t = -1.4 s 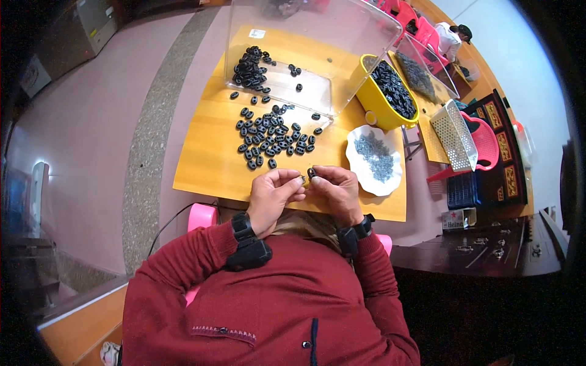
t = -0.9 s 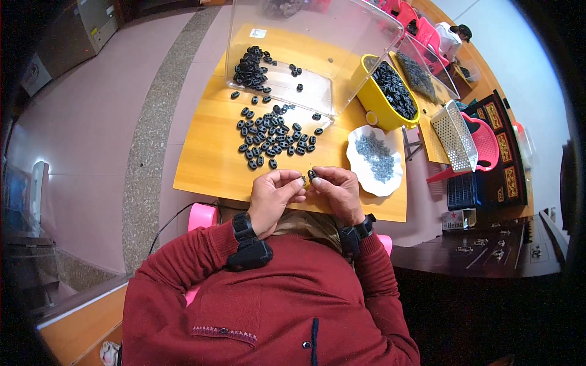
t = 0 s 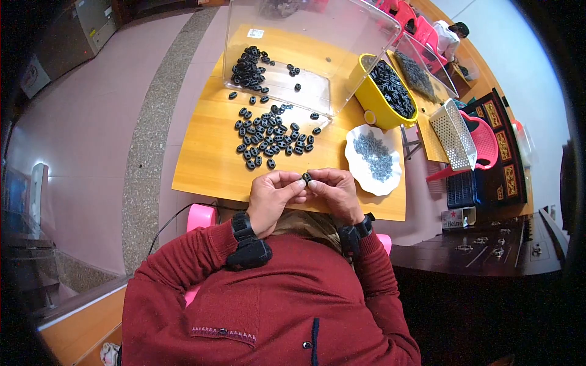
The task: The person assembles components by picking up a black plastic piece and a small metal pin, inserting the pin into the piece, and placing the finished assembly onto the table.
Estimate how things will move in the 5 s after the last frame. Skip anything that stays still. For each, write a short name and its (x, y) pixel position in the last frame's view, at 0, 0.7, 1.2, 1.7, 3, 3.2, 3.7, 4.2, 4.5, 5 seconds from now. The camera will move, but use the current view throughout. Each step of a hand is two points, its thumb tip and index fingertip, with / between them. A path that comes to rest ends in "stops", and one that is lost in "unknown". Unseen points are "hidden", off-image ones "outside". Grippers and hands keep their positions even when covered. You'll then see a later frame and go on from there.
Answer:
right hand: (313, 183)/(308, 174) (314, 184)/(309, 175) (313, 185)/(308, 176) (314, 185)/(307, 177) (308, 187)/(303, 185) (309, 185)/(306, 188) (308, 190)/(311, 174) (309, 191)/(312, 179) stops

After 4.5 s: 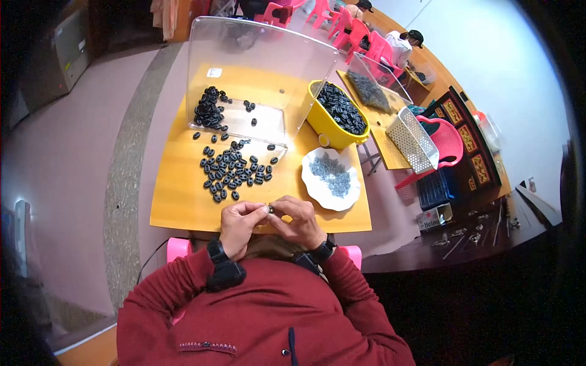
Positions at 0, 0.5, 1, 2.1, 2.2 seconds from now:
right hand: (272, 216)/(274, 207) (274, 216)/(273, 206) (352, 124)/(352, 118) (274, 182)/(270, 172) (273, 183)/(270, 173)

